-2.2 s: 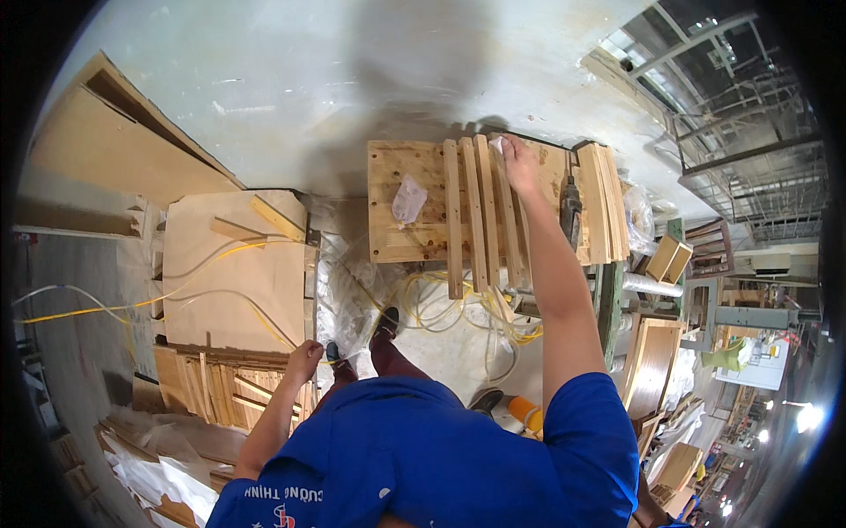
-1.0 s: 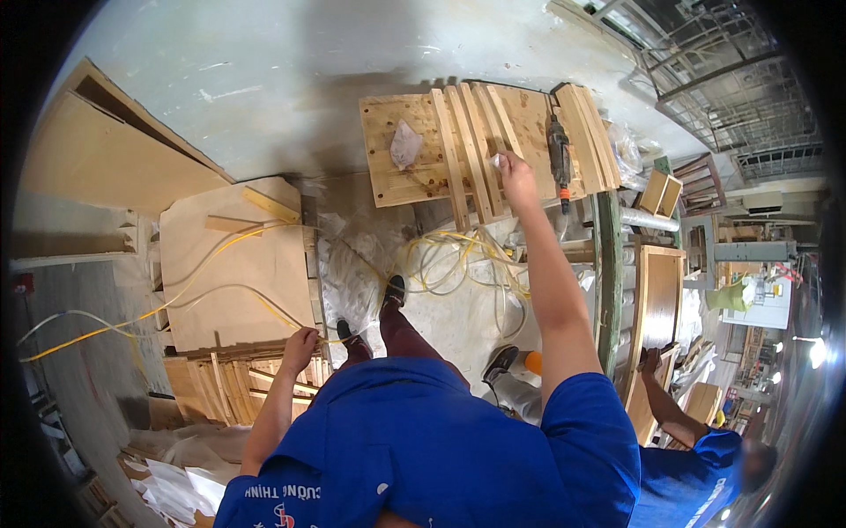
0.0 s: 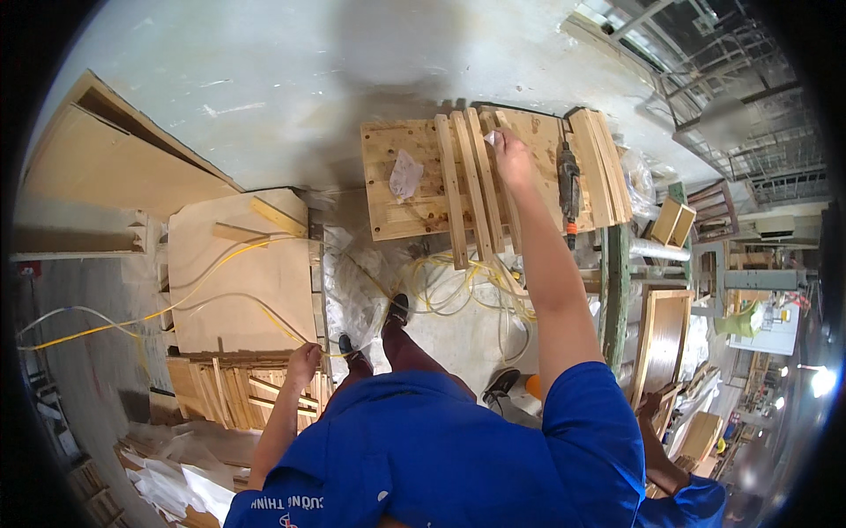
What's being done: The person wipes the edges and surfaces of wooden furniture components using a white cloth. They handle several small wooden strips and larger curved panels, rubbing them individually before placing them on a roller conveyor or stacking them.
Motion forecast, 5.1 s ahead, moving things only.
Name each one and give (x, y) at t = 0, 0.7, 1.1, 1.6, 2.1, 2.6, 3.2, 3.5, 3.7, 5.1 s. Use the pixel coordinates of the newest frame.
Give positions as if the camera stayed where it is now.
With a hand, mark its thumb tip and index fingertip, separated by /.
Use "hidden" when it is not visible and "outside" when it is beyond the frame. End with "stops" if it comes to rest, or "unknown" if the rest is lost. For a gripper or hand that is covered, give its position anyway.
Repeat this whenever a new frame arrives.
small white glue bag: (492, 137) (503, 198) (517, 379) outside outside outside outside outside outside outside
left hand: (318, 347)/(321, 347) (327, 337)/(330, 339) (427, 385)/(436, 376) outside outside outside outside outside outside outside
right hand: (497, 133)/(495, 131) (502, 197)/(500, 198) (523, 388)/(527, 359) outside outside outside outside outside outside outside

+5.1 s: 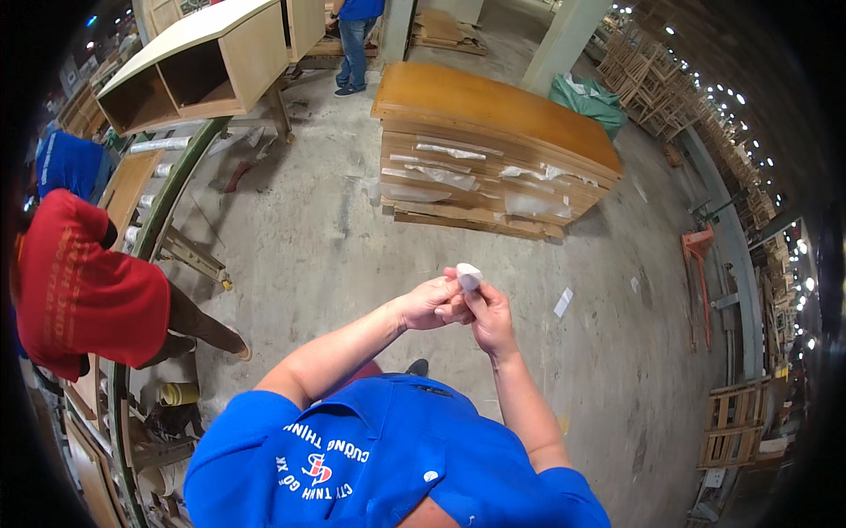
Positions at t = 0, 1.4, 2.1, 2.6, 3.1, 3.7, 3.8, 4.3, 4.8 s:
small white glue bag: (468, 277) (390, 100) (386, 103) (387, 98) (392, 82) (395, 72) (396, 69) (399, 64) (403, 63)
left hand: (458, 272)/(449, 302) (376, 218)/(381, 228) (374, 235)/(380, 243) (373, 222)/(379, 230) (380, 215)/(386, 223) (381, 197)/(386, 205) (382, 196)/(387, 204) (384, 190)/(389, 197) (354, 178)/(358, 185)
right hand: (468, 288)/(455, 274) (393, 96)/(388, 98) (389, 100)/(386, 100) (390, 95)/(388, 96) (395, 78)/(394, 79) (397, 69)/(397, 70) (398, 66)/(398, 67) (400, 62)/(400, 63) (406, 60)/(406, 61)

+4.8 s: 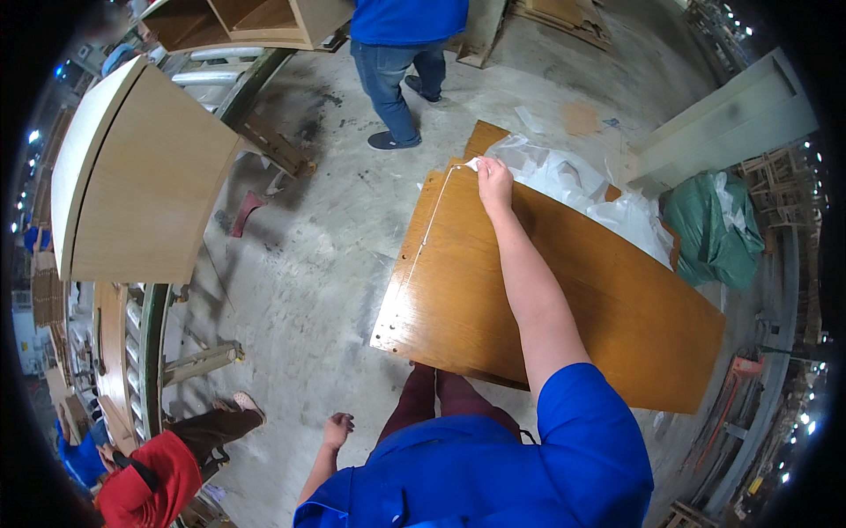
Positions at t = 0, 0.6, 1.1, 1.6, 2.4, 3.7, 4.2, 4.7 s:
small white glue bag: (473, 164) (486, 170) (552, 204) (587, 219) (656, 265) (696, 295) stops
left hand: (350, 412)/(356, 416) (336, 390)/(341, 394) (356, 394)/(359, 398) (379, 395)/(379, 398) (565, 368)/(560, 364) unknown
right hand: (481, 160)/(480, 156) (492, 167)/(492, 166) (560, 202)/(559, 199) (594, 218)/(593, 217) (662, 266)/(661, 263) (700, 297)/(699, 296) stops

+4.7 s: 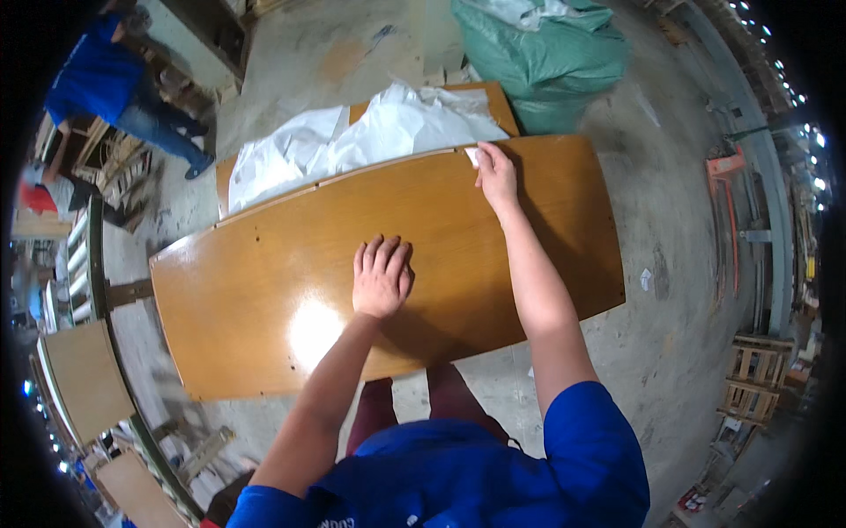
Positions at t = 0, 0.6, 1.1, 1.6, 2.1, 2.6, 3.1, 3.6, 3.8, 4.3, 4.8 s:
small white glue bag: (473, 156) (463, 151) (521, 142) (579, 141) (592, 141) (591, 145) (602, 169) (613, 219) (613, 218) (619, 249) (623, 294)
right hand: (476, 150)/(479, 140) (467, 147)/(469, 142) (528, 138)/(527, 133) (585, 136)/(584, 134) (597, 136)/(596, 135) (597, 140)/(596, 141) (608, 165)/(605, 165) (620, 214)/(615, 214) (620, 215)/(616, 215) (625, 246)/(622, 245) (630, 292)/(628, 289)

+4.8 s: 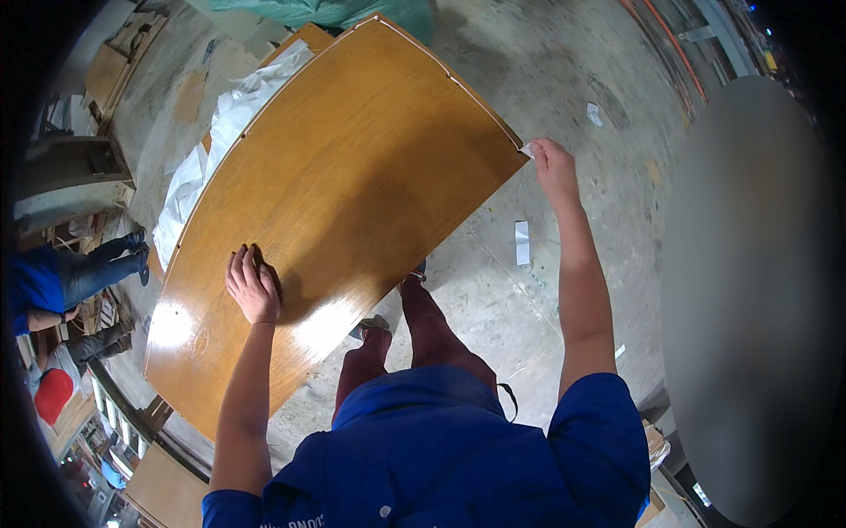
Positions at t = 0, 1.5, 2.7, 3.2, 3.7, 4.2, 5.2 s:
small white glue bag: (529, 150) (263, 376) (203, 323) (181, 301) (171, 277) (307, 478) outside
left hand: (262, 266)/(251, 248) (398, 462)/(403, 460) (243, 391)/(227, 386) (246, 391)/(230, 386) (248, 384)/(231, 380) (317, 488)/(313, 477) outside
right hand: (534, 143)/(533, 141) (262, 378)/(257, 371) (203, 322)/(200, 319) (177, 299)/(178, 296) (168, 276)/(168, 269) (300, 474)/(303, 476) outside

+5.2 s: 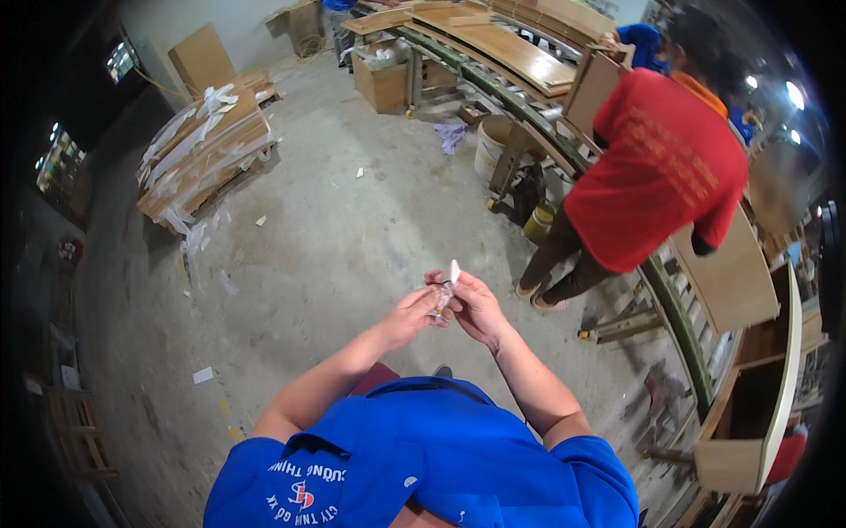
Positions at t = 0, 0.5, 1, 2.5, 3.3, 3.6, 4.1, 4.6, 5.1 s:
small white glue bag: (449, 281) (402, 115) (438, 74) (393, 116) (359, 64) (363, 46) (389, 27) (409, 28) (408, 24)
light purple cloth: (449, 136) (449, 136) (449, 136) (448, 129) (397, 42) (410, 33) (408, 34) (411, 32) (404, 36)
left hand: (439, 296)/(450, 300) (398, 124)/(398, 127) (437, 77)/(440, 85) (402, 117)/(403, 120) (366, 61)/(367, 66) (369, 43)/(371, 48) (395, 25)/(397, 28) (414, 27)/(414, 31) (414, 26)/(416, 27)
right hand: (453, 283)/(435, 280) (402, 119)/(393, 116) (439, 73)/(431, 72) (445, 149)/(446, 150) (407, 33)/(408, 31) (409, 36)/(413, 32) (408, 39)/(416, 36) stops

